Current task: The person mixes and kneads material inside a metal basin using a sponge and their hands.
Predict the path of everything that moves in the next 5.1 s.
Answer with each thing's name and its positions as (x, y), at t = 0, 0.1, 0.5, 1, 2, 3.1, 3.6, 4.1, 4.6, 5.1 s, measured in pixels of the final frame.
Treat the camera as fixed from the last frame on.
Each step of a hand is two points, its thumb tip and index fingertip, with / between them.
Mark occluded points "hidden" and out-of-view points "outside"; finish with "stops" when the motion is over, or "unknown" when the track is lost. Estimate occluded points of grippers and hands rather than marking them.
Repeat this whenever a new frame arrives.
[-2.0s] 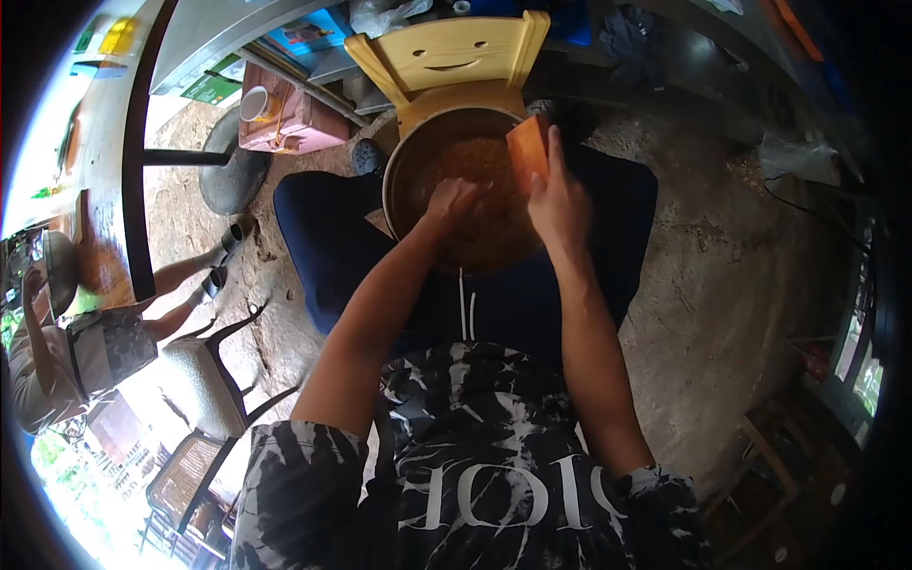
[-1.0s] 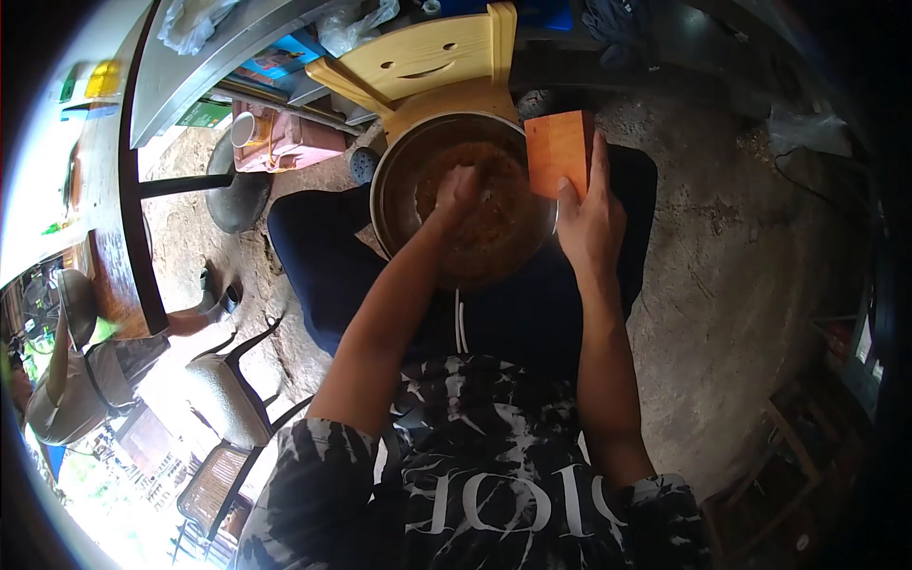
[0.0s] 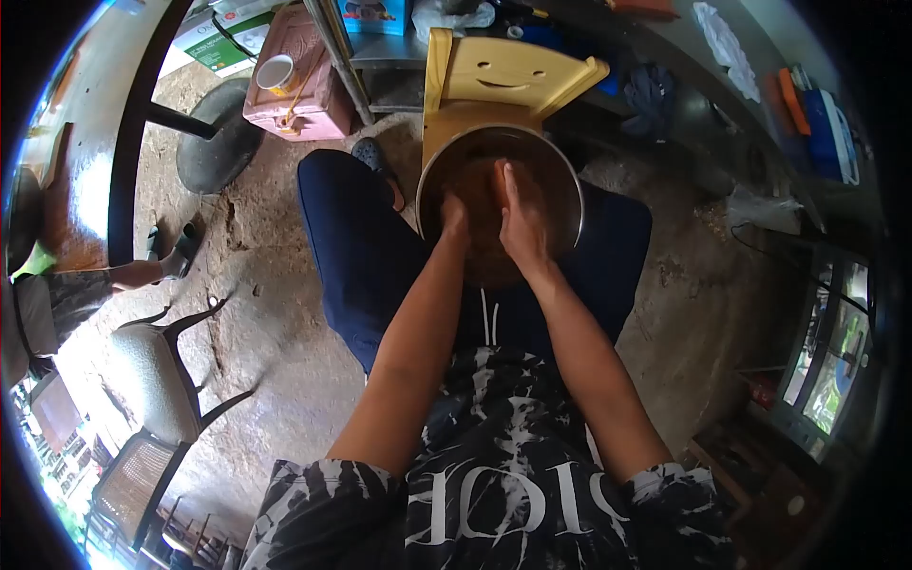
orange rectangular sponge block: (502, 182) (512, 173) (512, 177) (510, 192) (490, 181) (528, 180) (528, 182) (508, 182) (490, 186) (519, 173)
right hand: (511, 201)/(520, 160) (515, 197)/(525, 154) (510, 198)/(525, 154) (514, 206)/(524, 171) (495, 206)/(504, 162) (529, 202)/(543, 162) (531, 204)/(546, 161) (515, 200)/(523, 159) (494, 217)/(499, 174) (525, 191)/(544, 155)

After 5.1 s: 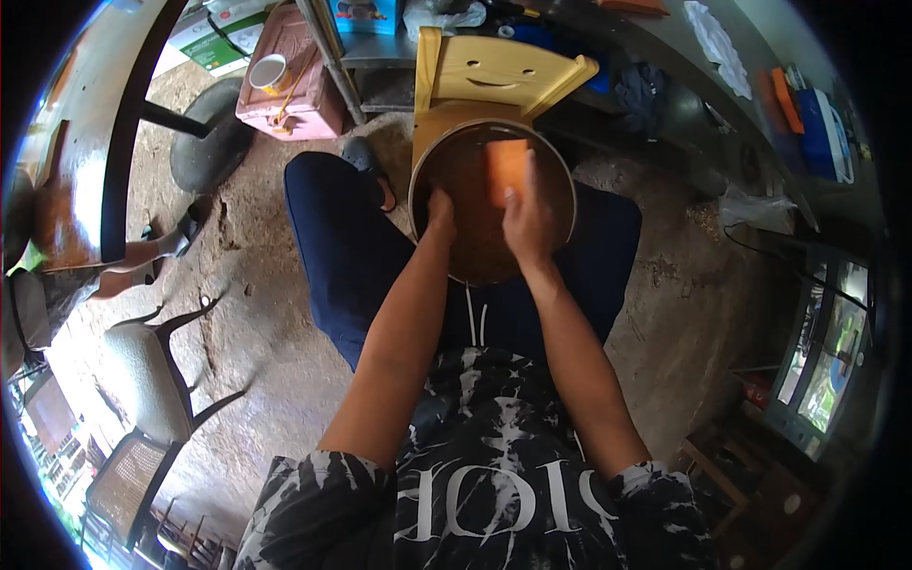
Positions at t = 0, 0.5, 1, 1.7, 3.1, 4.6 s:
orange rectangular sponge block: (507, 171) (527, 182) (512, 171) (501, 187) (519, 194) (572, 182)
left hand: (433, 176)/(447, 185) (437, 176)/(450, 188) (434, 177)/(446, 186) (437, 175)/(447, 186) (462, 229)/(454, 231) (492, 258)/(500, 253)
right hand: (513, 189)/(532, 152) (534, 195)/(551, 158) (516, 194)/(531, 155) (509, 199)/(516, 162) (524, 214)/(540, 172) (581, 194)/(603, 164)

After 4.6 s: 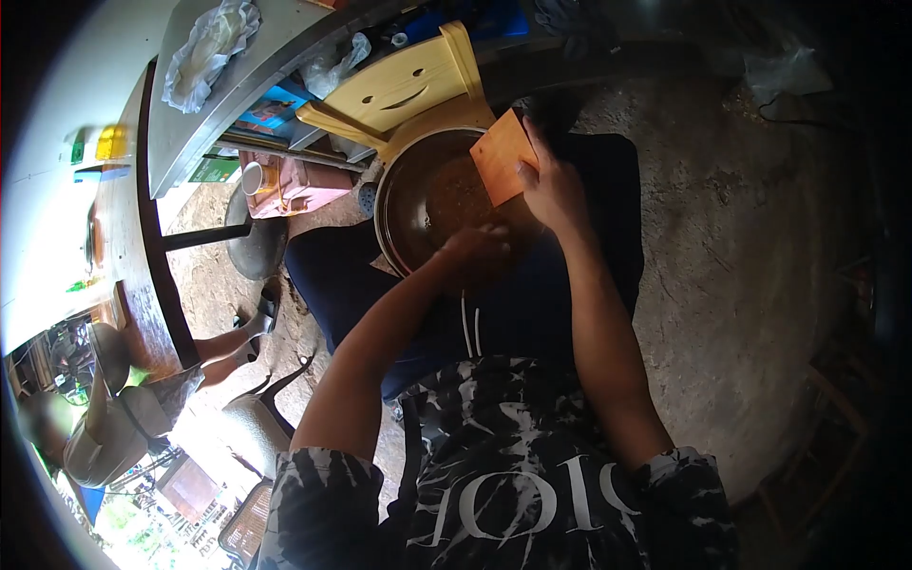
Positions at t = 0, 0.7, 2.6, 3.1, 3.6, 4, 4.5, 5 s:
orange rectangular sponge block: (503, 157) (474, 180) (429, 188) (428, 183) (429, 204) (463, 164) (443, 187) (457, 185)
left hand: (493, 255)/(503, 247) (439, 207)/(444, 210) (434, 210)/(444, 214) (433, 199)/(449, 197) (425, 211)/(442, 202) (420, 209)/(443, 207) (431, 206)/(451, 204) (429, 208)/(448, 204)
right hand: (520, 163)/(528, 118) (487, 193)/(478, 154) (439, 199)/(424, 159) (441, 199)/(422, 162) (451, 220)/(432, 187) (475, 181)/(461, 138) (459, 196)/(443, 158) (466, 196)/(457, 154)

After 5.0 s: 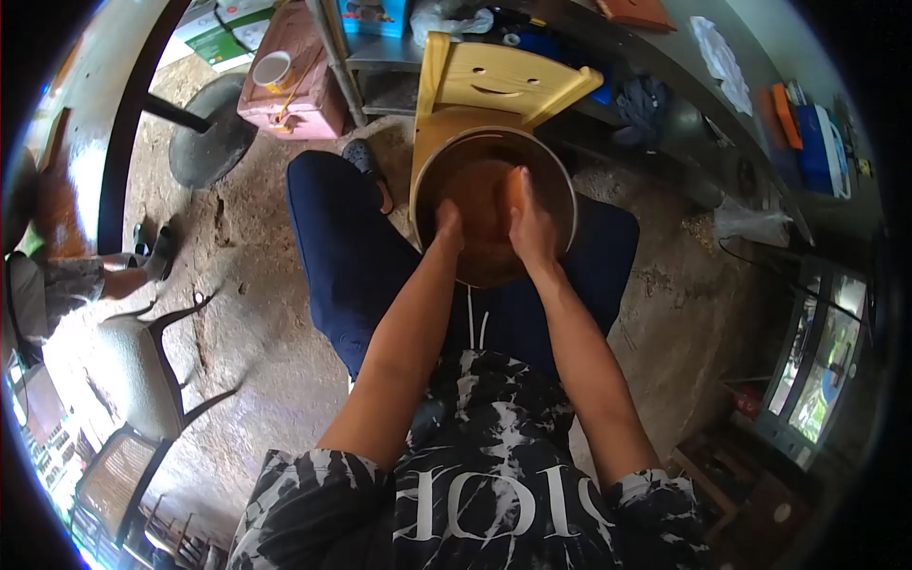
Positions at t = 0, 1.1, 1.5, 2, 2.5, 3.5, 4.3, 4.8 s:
orange rectangular sponge block: (514, 191) (515, 195) (527, 182) (497, 182) (501, 187) (524, 182) (523, 188) (527, 176)
left hand: (442, 195)/(452, 199) (459, 176)/(450, 186) (485, 194)/(480, 191) (440, 176)/(445, 197) (453, 173)/(457, 189) (465, 178)/(460, 199) (473, 215)/(467, 214) (464, 201)/(459, 206)
right hand: (516, 204)/(532, 167) (518, 208)/(534, 171) (523, 200)/(540, 162) (502, 202)/(509, 163) (507, 201)/(518, 164) (521, 202)/(540, 164) (522, 213)/(536, 180) (524, 198)/(549, 163)

